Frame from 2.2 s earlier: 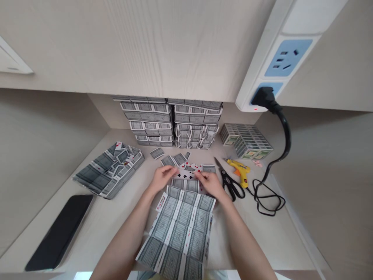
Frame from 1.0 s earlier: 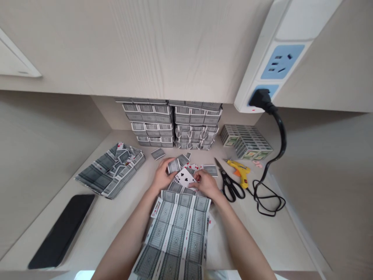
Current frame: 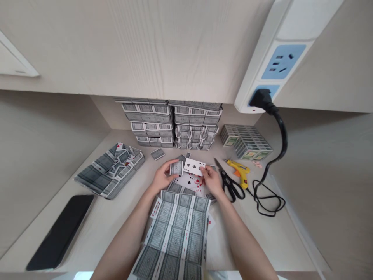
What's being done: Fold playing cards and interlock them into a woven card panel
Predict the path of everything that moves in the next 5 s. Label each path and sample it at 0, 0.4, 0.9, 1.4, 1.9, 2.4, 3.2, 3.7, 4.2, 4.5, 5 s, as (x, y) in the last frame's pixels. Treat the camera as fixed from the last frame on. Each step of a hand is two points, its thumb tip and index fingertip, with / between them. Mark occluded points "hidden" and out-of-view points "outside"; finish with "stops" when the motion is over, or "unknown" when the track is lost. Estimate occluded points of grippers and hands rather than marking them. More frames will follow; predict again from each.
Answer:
folded grey-backed card: (213, 169) (213, 169) (213, 169) (213, 169) (213, 169) (213, 169) (212, 170) (200, 171) stops
left hand: (179, 176)/(177, 162) (179, 176)/(178, 162) (179, 177)/(179, 164) (180, 179)/(180, 165) (183, 181)/(184, 167) (183, 180)/(184, 167) (183, 181)/(184, 166) (181, 177)/(182, 166) stops
right hand: (200, 167)/(200, 172) (199, 170)/(199, 177) (198, 170)/(199, 175) (197, 171)/(198, 177) (194, 173)/(196, 179) (200, 171)/(199, 168) (206, 172)/(210, 172) (204, 167)/(204, 171) (205, 166)/(204, 172) (203, 167)/(201, 171) (201, 168)/(201, 170)

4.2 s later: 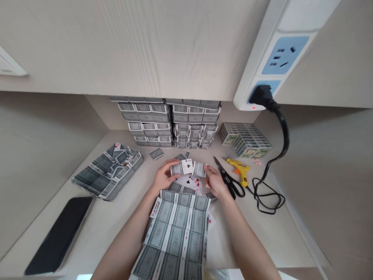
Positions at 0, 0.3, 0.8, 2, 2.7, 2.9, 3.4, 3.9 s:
folded grey-backed card: (177, 169) (178, 170) (178, 171) (182, 174) stops
three of clubs card: (187, 166) (188, 169) (189, 170) (189, 174) (189, 174) (189, 174) (189, 174) hidden
left hand: (181, 175)/(180, 164) (182, 178)/(180, 163) (181, 180)/(180, 165) (185, 182)/(184, 167) (185, 183)/(184, 167) (185, 183)/(184, 167) (185, 183)/(184, 168) (182, 178)/(181, 164)
right hand: (204, 165)/(204, 171) (202, 166)/(201, 170) (200, 167)/(200, 169) (192, 172)/(197, 170) (192, 173)/(196, 171) (192, 173)/(197, 172) (192, 173)/(196, 172) (199, 170)/(198, 170)

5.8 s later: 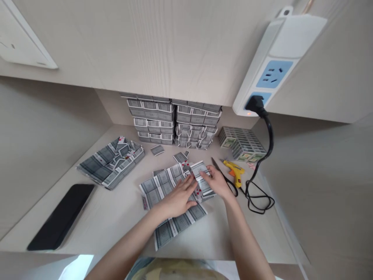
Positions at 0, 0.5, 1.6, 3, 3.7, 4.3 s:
left hand: (196, 204)/(199, 183) (189, 201)/(197, 192) (191, 207)/(197, 189) (190, 208)/(197, 192) (190, 208)/(195, 187) (190, 208)/(195, 188)
right hand: (202, 173)/(203, 172) (204, 176)/(203, 169) (198, 174)/(196, 166) (199, 174)/(198, 173) stops

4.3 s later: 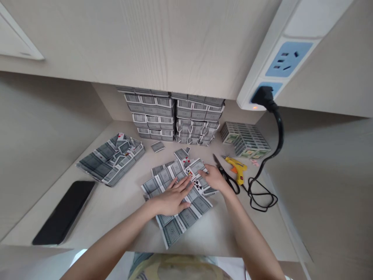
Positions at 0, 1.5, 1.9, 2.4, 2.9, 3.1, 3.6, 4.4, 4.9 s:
large woven card panel: (174, 201) hidden (174, 204) (175, 203) (175, 204) (175, 205) (180, 220) (160, 222) (176, 200)
folded grey-backed card: (197, 167) (196, 169) (195, 170) (192, 174) hidden hidden hidden hidden hidden
folded grey-backed card: (204, 183) (205, 185) (203, 186) (199, 189) hidden hidden hidden hidden hidden
small interlocked card piece: (161, 168) (161, 168) (161, 168) (161, 168) (161, 168) (161, 168) (161, 168) (164, 172) (190, 149)
right hand: (200, 171)/(198, 172) (198, 172)/(195, 166) (196, 171)/(196, 169) (195, 173)/(196, 173) (192, 179)/(191, 175) (192, 179)/(191, 175) (185, 183)/(185, 180) (173, 177)/(169, 167) (197, 157)/(197, 153)

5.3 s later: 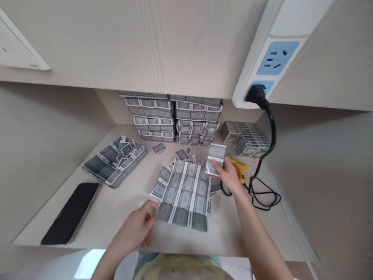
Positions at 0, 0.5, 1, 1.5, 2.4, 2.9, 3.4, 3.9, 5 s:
large woven card panel: (184, 194) (187, 193) (174, 195) (174, 196) (173, 196) (173, 196) (173, 196) hidden (173, 197)
small interlocked card piece: (201, 159) (218, 175) (215, 183) (213, 187) (213, 190) (212, 189) (214, 192) (211, 192) (209, 189)
left hand: (158, 212)/(157, 210) (191, 204)/(199, 195) (184, 207)/(190, 192) (201, 208)/(202, 188) (202, 209)/(202, 188) unknown

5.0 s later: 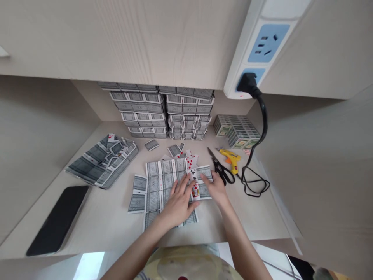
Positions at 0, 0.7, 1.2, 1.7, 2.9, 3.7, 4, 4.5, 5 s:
small interlocked card piece: (204, 182) (204, 182) (204, 182) (204, 181) (201, 181) (195, 182) (195, 183) stops
right hand: (202, 175)/(203, 175) (203, 174)/(203, 176) (203, 175)/(203, 177) (202, 174)/(202, 176) (198, 174)/(199, 176) (200, 172)/(202, 177) (198, 172)/(200, 177) (198, 172)/(197, 179) (194, 177)/(197, 173)

